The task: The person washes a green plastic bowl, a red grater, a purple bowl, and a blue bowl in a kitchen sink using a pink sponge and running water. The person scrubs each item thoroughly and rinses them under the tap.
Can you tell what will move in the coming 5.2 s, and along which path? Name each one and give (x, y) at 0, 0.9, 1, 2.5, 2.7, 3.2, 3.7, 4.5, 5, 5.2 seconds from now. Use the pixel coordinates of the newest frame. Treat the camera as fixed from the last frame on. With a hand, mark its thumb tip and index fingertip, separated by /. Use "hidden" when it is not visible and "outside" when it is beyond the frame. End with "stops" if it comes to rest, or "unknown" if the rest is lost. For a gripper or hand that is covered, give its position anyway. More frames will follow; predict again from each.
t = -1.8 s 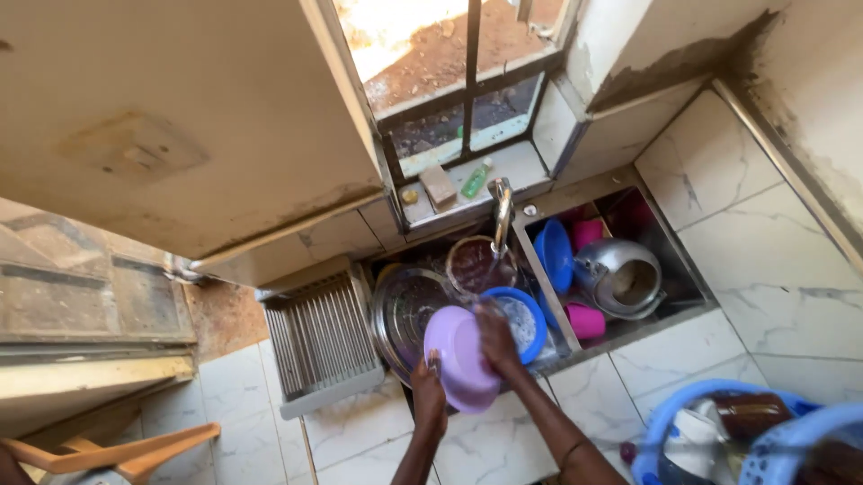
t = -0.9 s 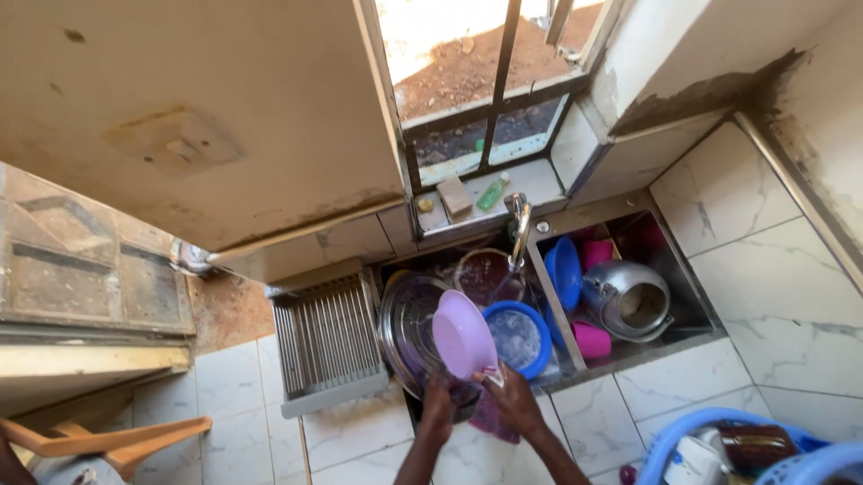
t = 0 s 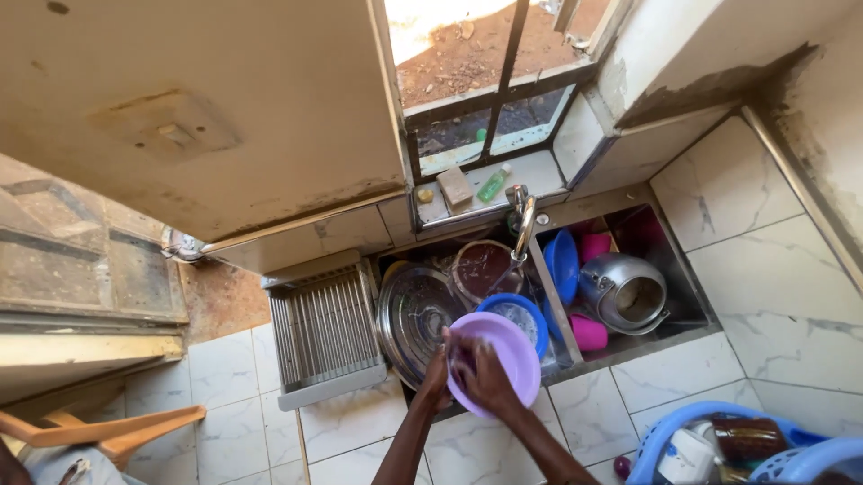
purple plastic bowl: (495, 361) (537, 306) (530, 291) (569, 260) stops
pink sponge: (465, 366) (583, 365) (589, 364) (611, 361) (610, 359) (612, 366) (606, 362) (599, 360) (577, 339) (586, 327)
blue plastic bowl: (515, 325) (515, 325) (515, 325) (512, 332) (508, 328) (506, 288) (467, 312) (470, 309) (513, 300) (533, 282)
blue plastic bowl: hidden hidden hidden hidden hidden hidden hidden (482, 317) (516, 303) (516, 303)
left hand: (443, 328)/(477, 345) (519, 282)/(534, 276) (507, 285)/(507, 290) (477, 315)/(477, 305) (471, 310)/(468, 290) (501, 309)/(499, 305) (449, 290)/(458, 272) (458, 285)/(463, 285) (488, 282)/(488, 281) (509, 271)/(511, 264)
right hand: (459, 358)/(458, 346) (579, 360)/(583, 344) (587, 360)/(594, 343) (650, 347)/(614, 340) (646, 344)/(614, 339) (647, 351)/(613, 343) (640, 346)/(609, 341) (631, 346)/(604, 341) (624, 334)/(573, 315) (605, 324)/(591, 298)

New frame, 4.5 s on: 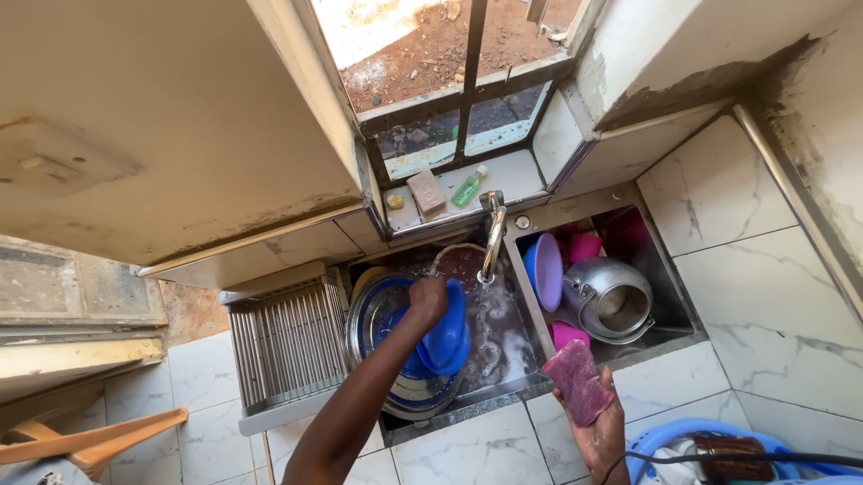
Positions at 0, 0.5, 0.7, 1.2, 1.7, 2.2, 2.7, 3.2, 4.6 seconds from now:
pink sponge: (577, 381) (551, 363) (560, 352) (482, 364) (436, 329) (441, 325) (411, 319) (449, 330) (444, 381)
blue plastic bowl: (446, 321) (488, 316) (509, 298) (430, 329) (432, 339) (441, 353) (427, 381) (426, 346) (405, 354)
blue plastic bowl: (442, 353) (473, 359) stops
left hand: (434, 294)/(441, 294) (461, 297)/(463, 293) (483, 285)/(488, 275) (430, 344)/(419, 326) (412, 325)/(420, 322) (420, 339)/(429, 337) (399, 362)/(416, 339) (396, 357)/(416, 317) (381, 357)/(375, 351)
right hand: (610, 368)/(583, 359) (599, 363)/(549, 335) (580, 352)/(568, 318) (489, 356)/(481, 337) (433, 340)/(434, 313) (446, 322)/(442, 318) (406, 337)/(411, 331) (441, 309)/(454, 307) (431, 368)/(464, 345)

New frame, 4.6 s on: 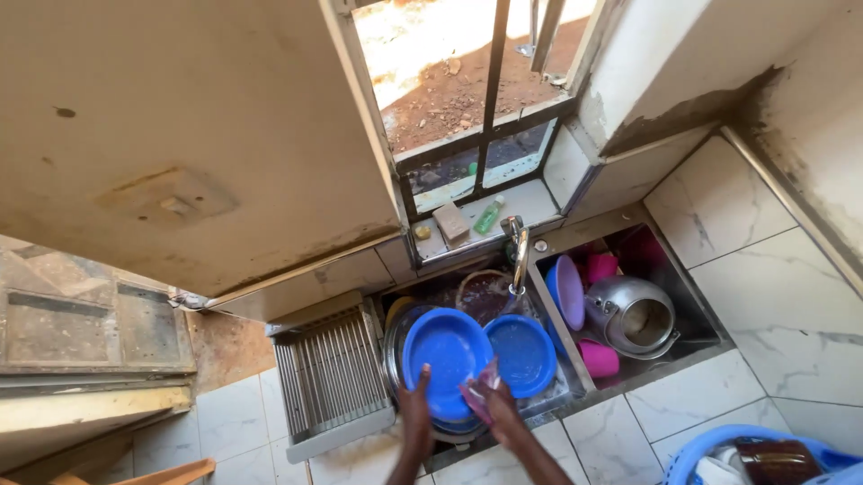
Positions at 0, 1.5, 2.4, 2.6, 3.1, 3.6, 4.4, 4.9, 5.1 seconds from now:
pink sponge: (481, 392) (455, 395) (449, 395) (475, 384) (523, 359) (510, 328) (475, 318) (462, 320) (457, 320)
blue plastic bowl: (446, 362) (461, 355) (461, 354) (455, 377) (484, 354) (512, 339) (472, 371) (454, 337) (455, 345)
left hand: (425, 365)/(416, 363) (426, 336)/(416, 342) (435, 341)/(420, 321) (440, 361)/(440, 331) (433, 324)/(453, 322) (491, 308)/(509, 318) (439, 329)/(464, 362) (415, 318)/(429, 316) (415, 329)/(434, 334)
right hand: (469, 379)/(498, 358) (457, 396)/(448, 377) (442, 392)/(441, 369) (467, 404)/(466, 385) (518, 355)/(513, 352) (496, 346)/(507, 320) (478, 323)/(473, 315) (504, 341)/(497, 319) (453, 357)/(453, 328)

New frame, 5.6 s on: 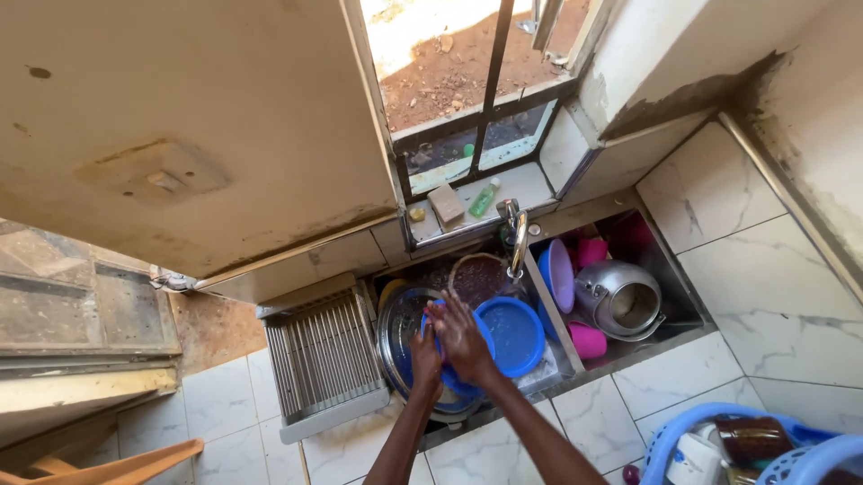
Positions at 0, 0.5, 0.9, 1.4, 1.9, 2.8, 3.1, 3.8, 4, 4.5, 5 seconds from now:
pink sponge: (438, 310) (433, 371) (449, 371) (467, 372) (478, 392) (531, 378) (582, 380) (619, 371) (614, 374) (594, 377) (572, 371)
blue plastic bowl: (445, 349) (449, 347) (460, 360) (436, 319) (492, 335) (503, 331) (526, 305) (557, 275) (576, 257) (593, 276) (593, 276)
blue plastic bowl: (508, 337) (508, 337) (508, 337) (508, 337) (508, 337) (508, 337) (508, 337) (508, 337) (508, 337) (510, 335) (474, 309)
left hand: (431, 318)/(445, 312) (409, 314)/(417, 327) (444, 333)/(453, 359) (411, 339)/(421, 325) (479, 328)/(454, 319) (476, 313)/(481, 316) (502, 299)/(507, 291) (541, 259)/(535, 245) (582, 266)/(563, 237) (476, 324)/(473, 314) (465, 328)/(464, 331)
right hand: (439, 322)/(429, 302) (455, 388)/(422, 368) (458, 311)/(440, 299) (475, 345)/(456, 341) (475, 374)/(471, 354) (526, 372)/(525, 355) (581, 370)/(589, 352) (622, 367)/(621, 362) (617, 369)/(617, 364) (607, 356)/(587, 346) (591, 348)/(569, 342)

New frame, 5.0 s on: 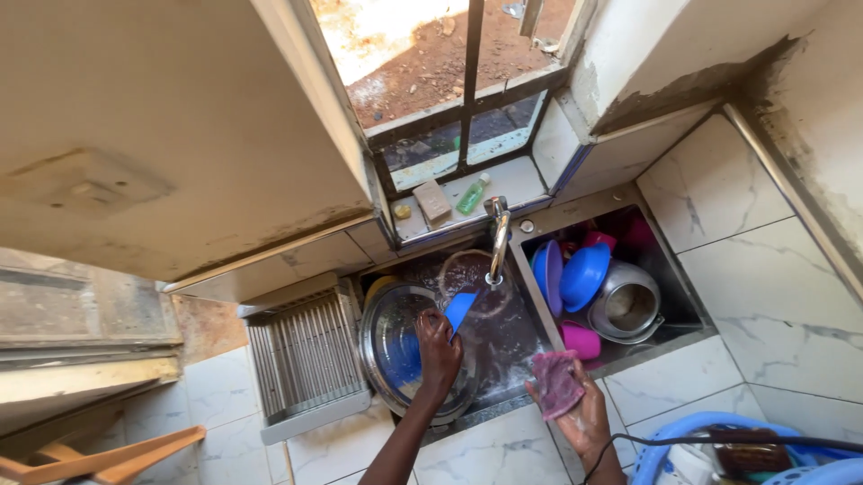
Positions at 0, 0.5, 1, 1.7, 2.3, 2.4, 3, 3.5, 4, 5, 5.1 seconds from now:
pink sponge: (557, 383) (429, 341) (433, 376) (460, 368) (453, 377) (452, 379) (440, 355) (454, 364) (461, 358) (437, 370) (435, 401)
blue plastic bowl: (456, 317) (436, 353) (428, 349) (441, 354) (445, 347) (439, 350) (434, 339) (440, 349) (448, 348) (430, 347) (435, 362)
left hand: (448, 335)/(446, 338) (403, 337)/(394, 324) (407, 326)/(402, 322) (433, 324)/(426, 311) (426, 337)/(408, 320) (414, 327)/(417, 316) (420, 317)/(392, 298) (411, 329)/(405, 317) (423, 326)/(426, 311) (407, 338)/(405, 328) (415, 343)/(410, 334)
right hand: (577, 358)/(555, 352) (434, 370)/(429, 337) (436, 382)/(427, 374) (471, 384)/(449, 368) (444, 389)/(439, 364) (454, 390)/(444, 381) (448, 370)/(438, 358) (446, 397)/(449, 352) (469, 357)/(465, 333) (432, 396)/(428, 383) (425, 421)/(424, 387)

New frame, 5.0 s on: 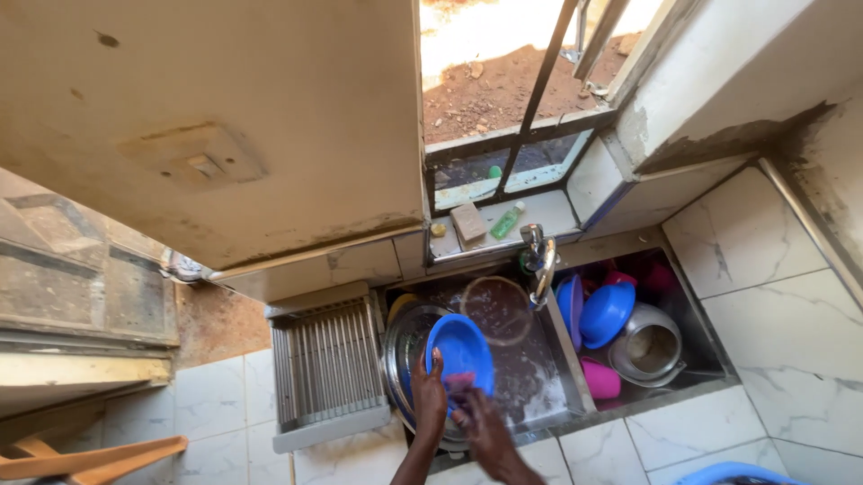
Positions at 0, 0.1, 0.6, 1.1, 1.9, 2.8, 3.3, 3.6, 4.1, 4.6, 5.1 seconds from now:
pink sponge: (460, 385) (455, 417) (489, 402) (492, 378) (477, 333) (455, 372) (475, 391) (487, 403) (467, 386) (470, 437) (465, 385)
blue plastic bowl: (460, 358) (460, 376) (474, 379) (482, 369) (483, 347) (457, 377) (501, 395) (484, 420) (490, 415) (469, 396) (477, 404)
left hand: (435, 348)/(429, 340) (439, 355)/(431, 346) (442, 356)/(432, 350) (456, 349)/(471, 343) (458, 330)/(472, 348) (443, 372)/(453, 388) (482, 443)/(488, 446) (461, 369)/(465, 405) (452, 400)/(475, 423) (435, 390)/(436, 377) (448, 431)/(435, 380)
right hand: (453, 410)/(448, 397) (444, 436)/(444, 401) (498, 420)/(475, 409) (481, 385)/(483, 362) (462, 368)/(470, 335) (458, 343)/(448, 322) (508, 355)/(488, 356) (490, 366)/(485, 351) (462, 387)/(467, 356) (484, 396)/(501, 370) (470, 334)/(468, 311)

